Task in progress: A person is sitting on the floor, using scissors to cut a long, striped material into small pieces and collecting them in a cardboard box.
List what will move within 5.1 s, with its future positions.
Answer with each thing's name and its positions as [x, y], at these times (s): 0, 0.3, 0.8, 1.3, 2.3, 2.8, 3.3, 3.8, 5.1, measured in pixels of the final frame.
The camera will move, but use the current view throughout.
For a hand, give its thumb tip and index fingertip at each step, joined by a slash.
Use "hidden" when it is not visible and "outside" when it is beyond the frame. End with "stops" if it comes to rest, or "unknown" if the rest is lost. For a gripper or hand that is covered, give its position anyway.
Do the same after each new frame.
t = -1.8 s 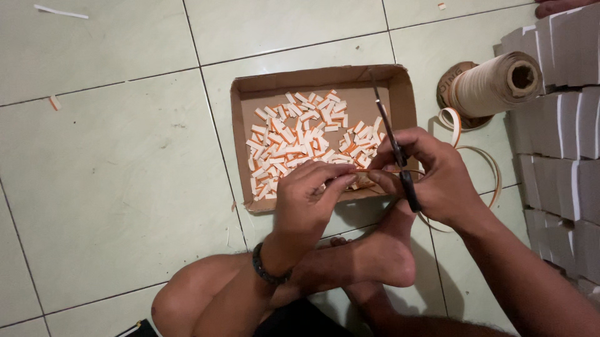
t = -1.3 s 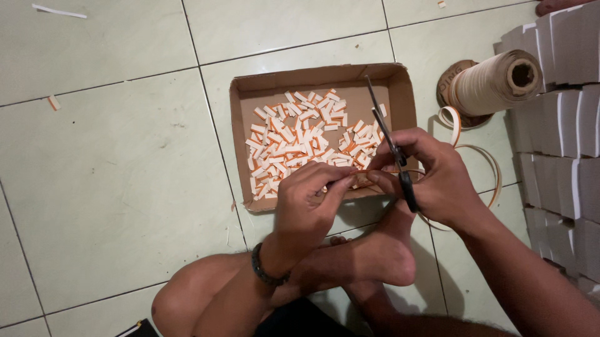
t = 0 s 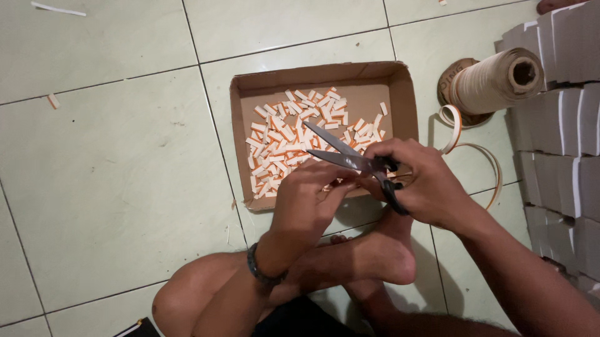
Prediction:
black-handled scissors: [369, 166] [369, 148] [361, 200] [354, 185] [353, 184] [352, 184] [349, 180] [374, 112] [366, 148]
long white and orange striped ribbon: [405, 174] [406, 166] [399, 125] [416, 135] [415, 138] [415, 139] [414, 130] [454, 120] [403, 163]
left hand: [355, 183]/[356, 176] [348, 180]/[348, 178] [308, 151]/[307, 151] [332, 167]/[334, 162] [337, 169]/[336, 164] [339, 170]/[338, 163] [335, 172]/[340, 164] [318, 160]/[312, 137] [342, 166]/[349, 163]
right hand: [360, 188]/[364, 159] [361, 179]/[368, 146] [368, 238]/[353, 220] [352, 217]/[348, 198] [347, 219]/[344, 195] [347, 218]/[346, 197] [343, 213]/[342, 199] [389, 142]/[387, 109] [362, 171]/[362, 141]

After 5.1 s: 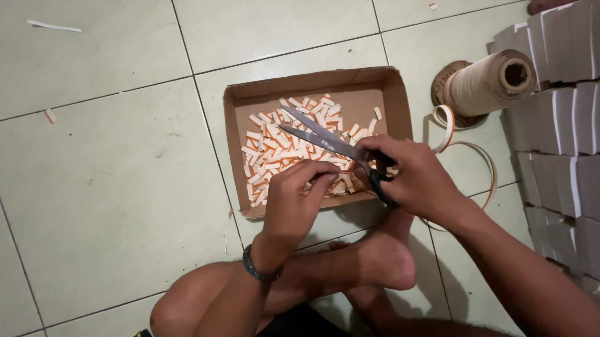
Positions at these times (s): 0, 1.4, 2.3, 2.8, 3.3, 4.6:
black-handled scissors: [356, 154] [368, 152] [367, 156] [368, 158] [357, 168] [345, 191]
long white and orange striped ribbon: [394, 168] [398, 180] [399, 181] [400, 179] [397, 180] [406, 154]
left hand: [333, 174]/[340, 171] [346, 178]/[342, 175] [343, 176]/[346, 182] [347, 184]/[347, 174] [351, 183]/[347, 177] [328, 171]/[329, 167]
right hand: [354, 177]/[352, 148] [352, 182]/[355, 150] [352, 185]/[357, 154] [356, 188]/[361, 159] [355, 192]/[356, 163] [341, 231]/[334, 213]

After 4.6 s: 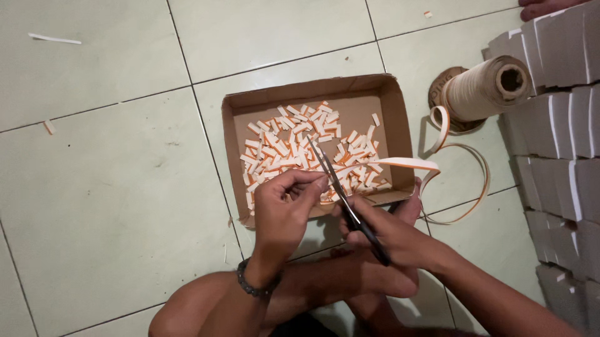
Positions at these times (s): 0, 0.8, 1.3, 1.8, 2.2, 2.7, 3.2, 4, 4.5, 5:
black-handled scissors: [343, 199] [343, 198] [345, 191] [359, 132] [380, 133] [387, 142] [360, 159] [369, 167] [371, 170] [348, 190]
long white and orange striped ribbon: [403, 162] [403, 167] [399, 149] [444, 133] [364, 156] [368, 167] [390, 180] [409, 181] [412, 183] [395, 196]
left hand: [326, 180]/[327, 176] [324, 182]/[328, 178] [331, 178]/[330, 172] [320, 171]/[322, 168] [327, 175]/[325, 173] [328, 174]/[329, 173] [338, 182]/[339, 164] [346, 189]/[344, 177] [342, 196]/[343, 192] [343, 200]/[345, 197]
right hand: [340, 240]/[334, 222] [340, 235]/[337, 218] [338, 232]/[336, 211] [378, 159]/[374, 128] [390, 164]/[382, 130] [382, 174]/[381, 144] [359, 182]/[355, 151] [360, 195]/[363, 165] [362, 195]/[365, 174] [374, 201]/[352, 188]

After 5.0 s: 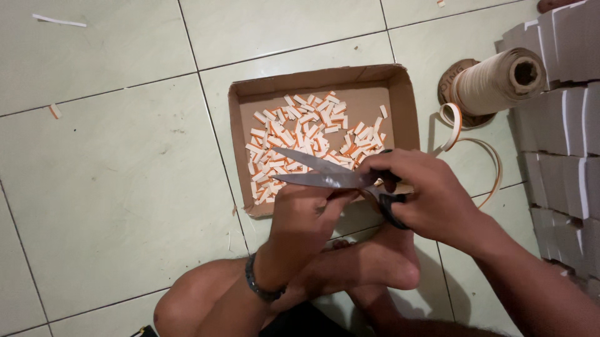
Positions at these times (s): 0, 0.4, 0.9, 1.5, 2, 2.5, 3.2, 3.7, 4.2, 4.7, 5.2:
black-handled scissors: [356, 181] [384, 198] [351, 196] [347, 189] [349, 188] [350, 187] [348, 184] [373, 130] [375, 101] [375, 113] [389, 132]
long white and orange striped ribbon: [403, 188] [402, 143] [402, 126] [413, 137] [414, 139] [413, 138] [413, 138] [403, 105] [453, 119] [454, 121] [376, 139]
left hand: [351, 191]/[353, 187] [316, 162]/[320, 159] [321, 166]/[323, 162] [328, 175]/[331, 170] [327, 173]/[331, 168] [328, 176]/[332, 171] [331, 177]/[334, 171] [328, 160]/[333, 159] [321, 158]/[322, 155] [315, 158]/[316, 147] [329, 165]/[330, 161]
right hand: [382, 193]/[361, 178] [371, 227]/[366, 200] [346, 236]/[344, 210] [343, 232]/[338, 203] [347, 235]/[336, 200] [347, 235]/[338, 200] [343, 225]/[336, 197] [359, 166]/[367, 133] [390, 132]/[391, 103] [395, 144]/[395, 114] [411, 157]/[404, 130]

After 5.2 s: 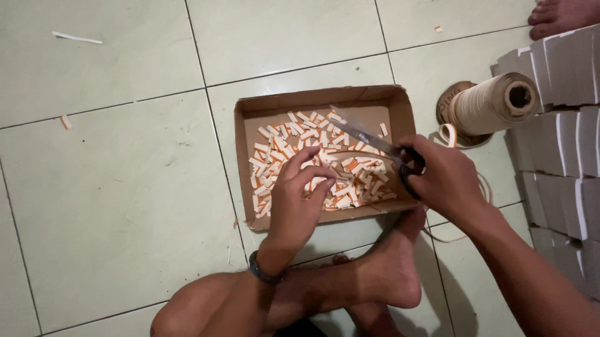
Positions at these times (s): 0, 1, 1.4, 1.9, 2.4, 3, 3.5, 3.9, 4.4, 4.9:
black-handled scissors: [389, 150] [385, 187] [391, 175] [367, 176] [369, 178] [381, 186] [375, 202] [380, 172] [347, 231] [351, 200]
long white and orange striped ribbon: [377, 156] [401, 192] [384, 185] [410, 193] [408, 200] [423, 207] [420, 210] [401, 197] [388, 163] [414, 173]
left hand: [331, 181]/[331, 177] [318, 179]/[321, 178] [323, 176]/[331, 174] [342, 192]/[349, 190] [338, 200]/[353, 197] [354, 204]/[356, 198] [349, 209]/[353, 208] [344, 199]/[347, 193] [298, 165]/[300, 162] [329, 184]/[332, 179]
right hand: [410, 175]/[404, 148] [430, 204]/[400, 177] [404, 199]/[400, 176] [377, 200]/[374, 170] [367, 206]/[365, 177] [372, 204]/[381, 187] [377, 209]/[378, 196] [367, 209]/[373, 169] [342, 259]/[350, 253] [345, 239]/[339, 222]

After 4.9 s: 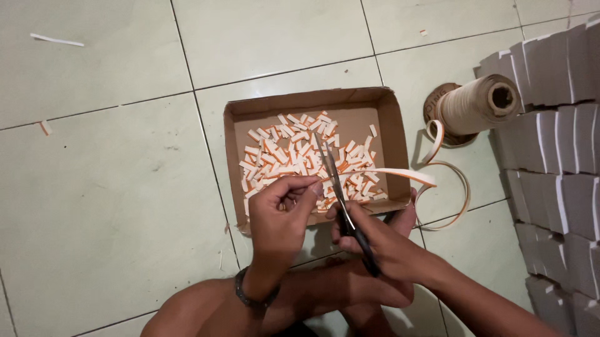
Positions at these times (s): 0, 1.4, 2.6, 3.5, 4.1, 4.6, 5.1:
black-handled scissors: [341, 201] [342, 201] [372, 128] [372, 166] [379, 177] [384, 183] [369, 178]
long white and orange striped ribbon: [403, 173] [402, 165] [444, 133] [367, 174] [364, 187] [370, 194] [410, 197]
left hand: [319, 186]/[322, 181] [322, 185]/[325, 180] [310, 177]/[308, 165] [318, 180]/[321, 176] [317, 183]/[316, 165] [323, 183]/[324, 181] [336, 199]/[347, 196]
right hand: [336, 240]/[330, 223] [337, 236]/[329, 219] [391, 156]/[384, 128] [389, 189]/[383, 161] [383, 198]/[385, 176] [390, 203]/[388, 180] [362, 203]/[366, 188]

